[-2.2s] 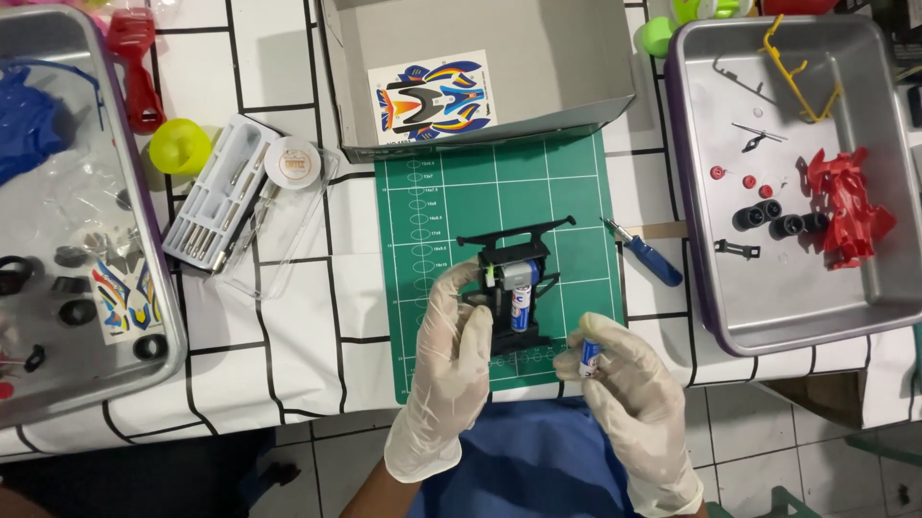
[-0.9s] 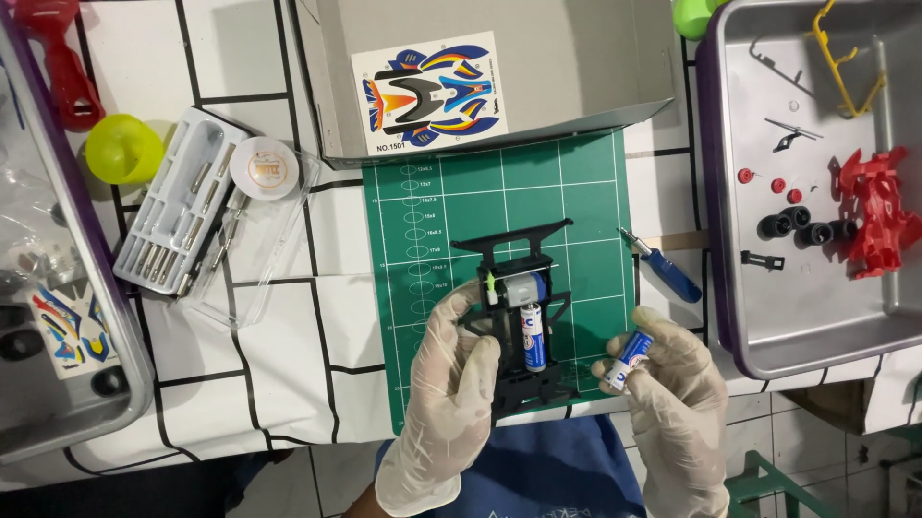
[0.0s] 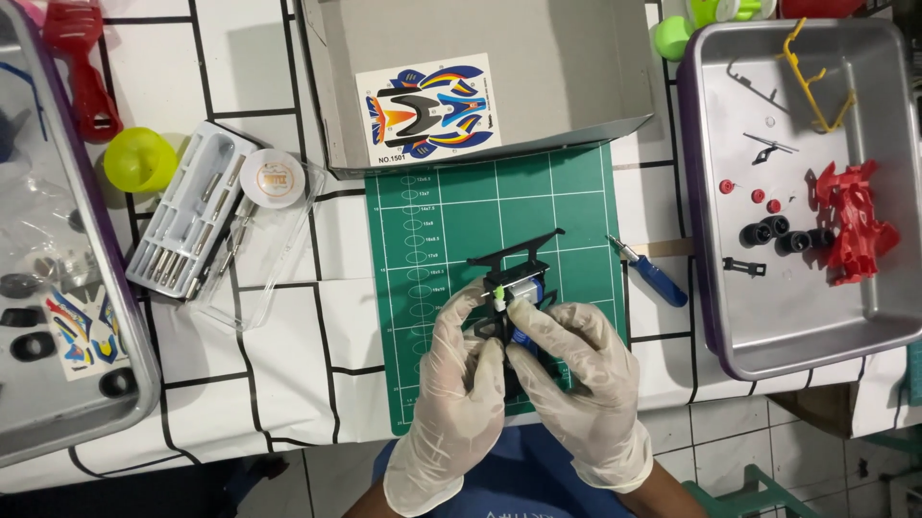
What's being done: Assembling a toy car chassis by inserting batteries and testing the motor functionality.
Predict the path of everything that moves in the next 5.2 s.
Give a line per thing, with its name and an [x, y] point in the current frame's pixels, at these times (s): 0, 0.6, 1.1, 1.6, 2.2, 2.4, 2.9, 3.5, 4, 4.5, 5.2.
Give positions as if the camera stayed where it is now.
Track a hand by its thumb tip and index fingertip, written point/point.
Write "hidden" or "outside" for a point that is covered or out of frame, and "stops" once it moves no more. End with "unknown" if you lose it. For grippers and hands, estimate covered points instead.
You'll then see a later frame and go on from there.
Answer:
black toy car chassis: [516, 305] [514, 311] [516, 309] [513, 307] [523, 314] [529, 314] [526, 305] [521, 316] [528, 324] [498, 323] [546, 369]
blue and white AA battery: [519, 328] [548, 347] [507, 334] [511, 341] [516, 335] [518, 332] [513, 322] [513, 339] [518, 336] [505, 340] [554, 382]
left hand: [493, 342]/[487, 288] [491, 341]/[481, 286] [491, 344]/[484, 297] [484, 333]/[480, 289] [503, 335]/[503, 287] [504, 337]/[502, 292] [500, 323]/[501, 279] [497, 328]/[494, 279] [524, 343]/[510, 297] [508, 340]/[476, 287] [539, 412]/[528, 366]
right hand: [511, 343]/[524, 308] [555, 351]/[565, 329] [515, 366]/[511, 353] [508, 383]/[520, 388] [515, 368]/[523, 353] [513, 364]/[524, 348] [520, 367]/[508, 346] [578, 359]/[602, 323] [542, 367]/[527, 335] [565, 354]/[563, 314] [611, 376]/[597, 307]

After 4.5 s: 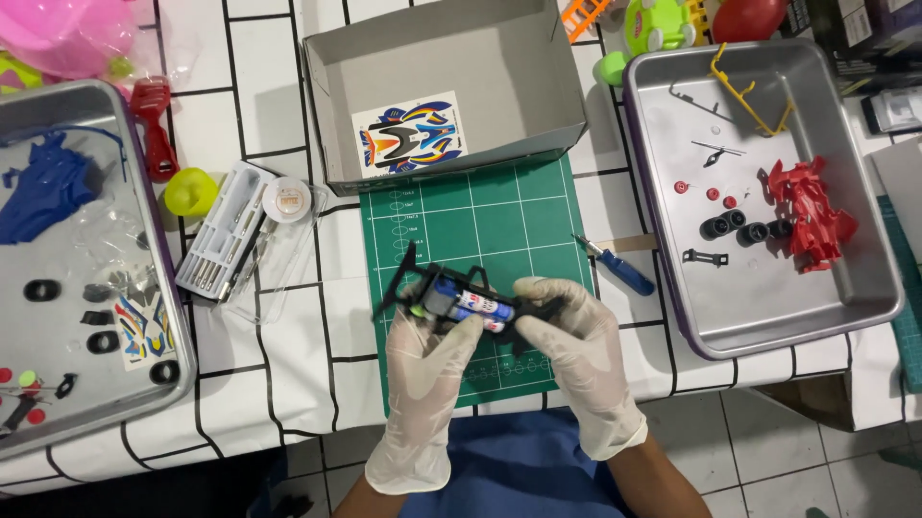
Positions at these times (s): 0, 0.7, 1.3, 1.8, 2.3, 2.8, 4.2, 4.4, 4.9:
black toy car chassis: [468, 302] [506, 335] [507, 384] [573, 403] [553, 424] [534, 415] [501, 385] [492, 367] [486, 368]
blue and white AA battery: [475, 317] [513, 346] [518, 393] [562, 422] [567, 428] [553, 427] [509, 368] [496, 351] [493, 355]
left hand: [478, 317]/[451, 275] [505, 375]/[501, 343] [504, 448]/[509, 388] [475, 451]/[464, 363] [541, 458]/[526, 398] [541, 462]/[517, 452] [523, 373]/[504, 407] [505, 348]/[493, 379] [503, 354]/[507, 369]
right hand: [524, 323]/[524, 292] [549, 327]/[540, 275] [524, 391]/[550, 376] [580, 399]/[618, 393] [565, 429]/[628, 416] [562, 432]/[583, 415] [532, 382]/[524, 380] [538, 390]/[520, 359] [549, 407]/[520, 392]

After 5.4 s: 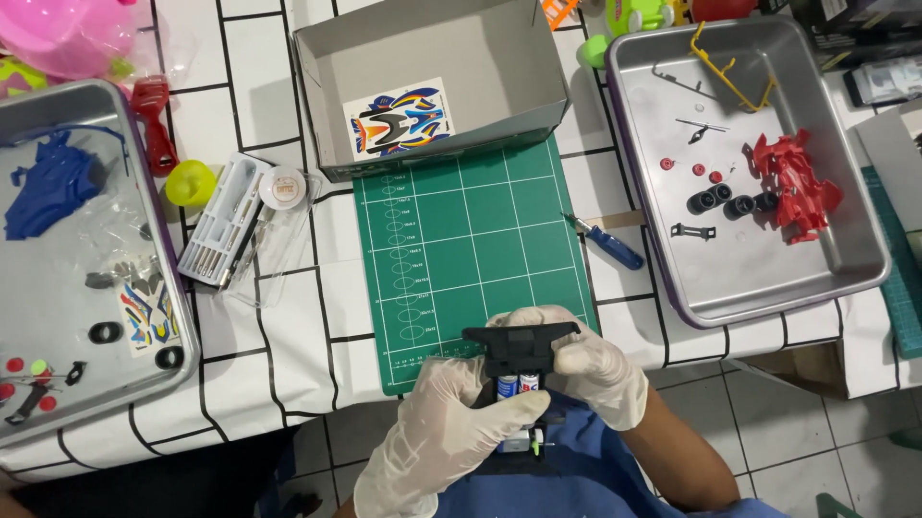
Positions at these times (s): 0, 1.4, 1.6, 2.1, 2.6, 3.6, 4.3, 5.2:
black toy car chassis: [519, 391] [531, 431] [542, 439] [499, 385] [475, 342] [461, 335] [469, 343] [483, 335]
blue and white AA battery: [529, 387] [542, 427] [554, 436] [508, 373] [488, 337] [534, 304] [564, 143] [564, 143]
blue-handled screwdriver: [606, 243] [606, 243] [606, 243] [606, 243] [606, 243] [606, 243] [596, 251] [569, 360]
left hand: [544, 393]/[501, 427] [557, 440]/[465, 436] [567, 448]/[485, 453] [516, 378]/[437, 407] [482, 345]/[433, 375] [448, 317]/[428, 346] [477, 357]/[470, 312] [493, 358]/[481, 320]
right hand: [563, 360]/[514, 355] [570, 397]/[540, 388] [583, 406]/[539, 394] [550, 345]/[517, 338] [494, 344]/[495, 317] [529, 292]/[515, 271] [597, 256]/[602, 237] [541, 346]/[564, 336]

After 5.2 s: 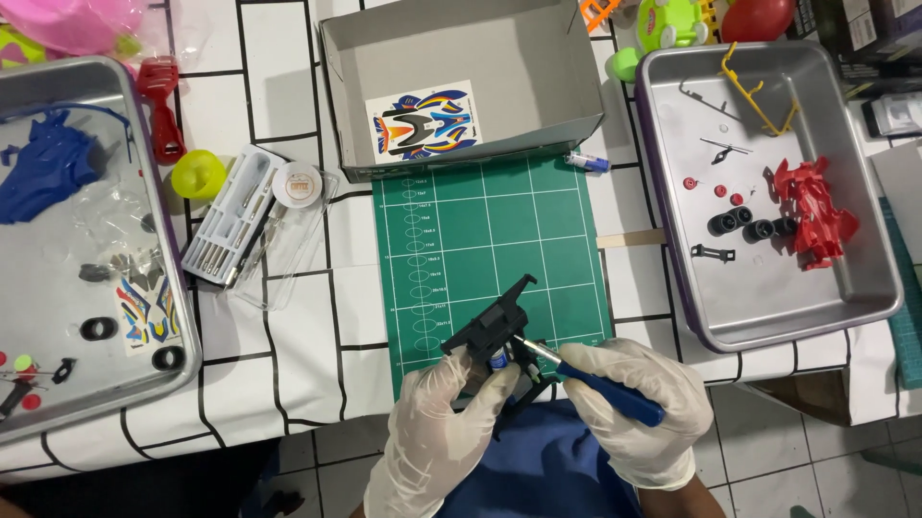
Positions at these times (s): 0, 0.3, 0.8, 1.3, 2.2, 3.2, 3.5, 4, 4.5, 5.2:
black toy car chassis: [501, 351] [508, 356] [530, 376] [536, 396] [533, 398] [526, 392] [525, 388] [515, 384] stops
blue-handled screwdriver: [594, 383] [599, 389] [640, 396] [636, 368] [616, 323] [587, 314] [610, 333] [624, 434] [636, 443] [611, 369]
left hand: [512, 376]/[499, 335] [519, 386]/[499, 344] [538, 405]/[519, 357] [541, 409]/[525, 374] [529, 381]/[541, 352] [527, 391]/[529, 362] [521, 380]/[527, 352] [519, 391]/[511, 345] [526, 416]/[498, 373] [528, 406]/[503, 357]
right hand: [568, 368]/[594, 360] [570, 383]/[576, 354] [612, 365]/[597, 366] [581, 337]/[620, 392] [565, 279]/[640, 346] [540, 275]/[596, 340] [570, 296]/[586, 349] [592, 408]/[584, 379] [608, 417]/[588, 389] [596, 344]/[649, 393]

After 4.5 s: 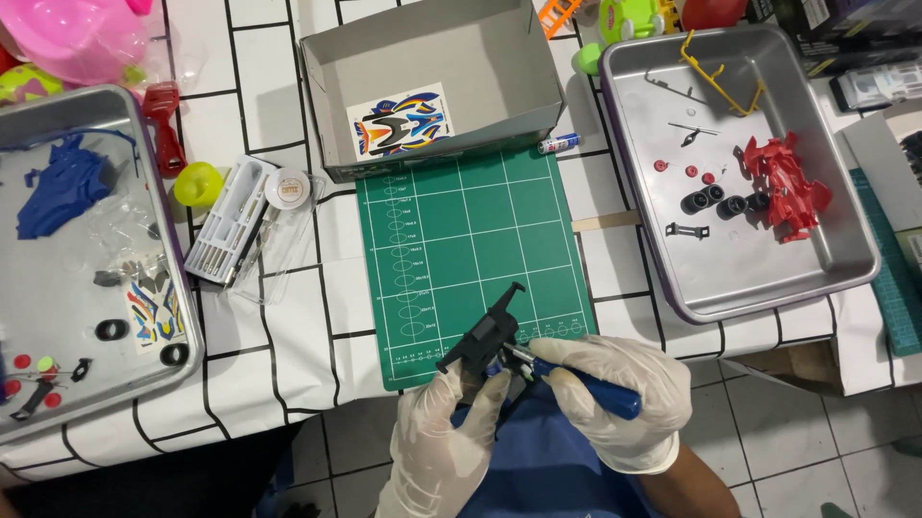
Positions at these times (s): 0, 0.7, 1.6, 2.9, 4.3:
black toy car chassis: [496, 357] [492, 353] [491, 340] [468, 319] [470, 331]
blue and white AA battery: [559, 142] [559, 142] [559, 142] [559, 142] [482, 330]
blue-handled screwdriver: [579, 383] [563, 324] [501, 251] [547, 257] [556, 259]
left hand: [503, 387]/[476, 349] [501, 374]/[476, 331] [493, 342]/[480, 313] [453, 311]/[464, 291] [474, 349]/[466, 307]
right hand: [559, 366]/[548, 348] [556, 309]/[606, 349] [471, 239]/[545, 267] [545, 261]/[550, 242] [493, 364]/[497, 336]

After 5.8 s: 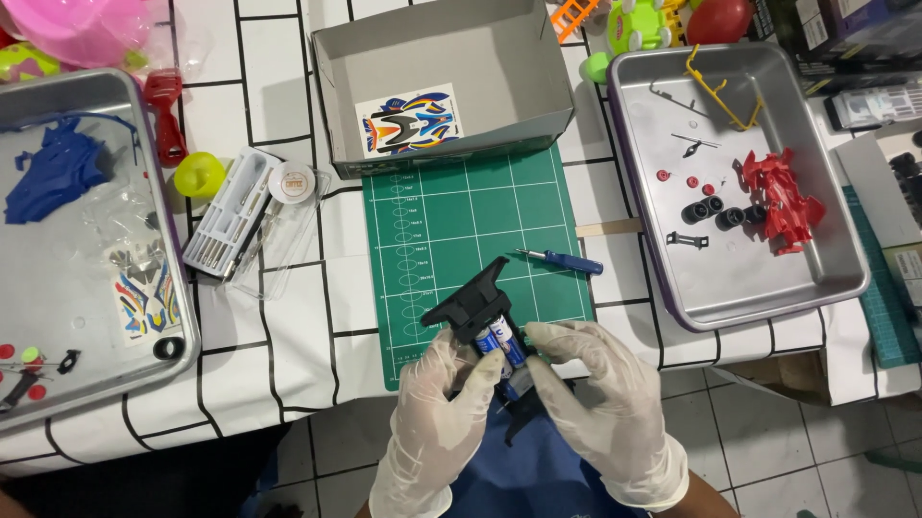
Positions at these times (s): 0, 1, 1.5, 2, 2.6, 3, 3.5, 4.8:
black toy car chassis: [497, 345] [492, 332] [493, 332] [495, 337] [499, 344] [505, 349] [510, 353] [527, 344]
blue and white AA battery: [509, 341] [501, 320] [502, 321] [503, 323] [508, 335] [516, 340] [521, 345] hidden
left hand: [496, 358]/[483, 322] [510, 325]/[499, 296] [511, 325]/[500, 294] [508, 323]/[505, 296] [519, 345]/[507, 315] [523, 354]/[508, 318] [530, 358]/[518, 325] [547, 338]/[537, 334]
right hand: [534, 358]/[541, 330] [549, 326]/[535, 303] [550, 326]/[536, 306] [551, 328]/[536, 308] [556, 323]/[538, 305] [553, 328]/[537, 309] [540, 309]/[540, 318] [590, 284]/[555, 269]

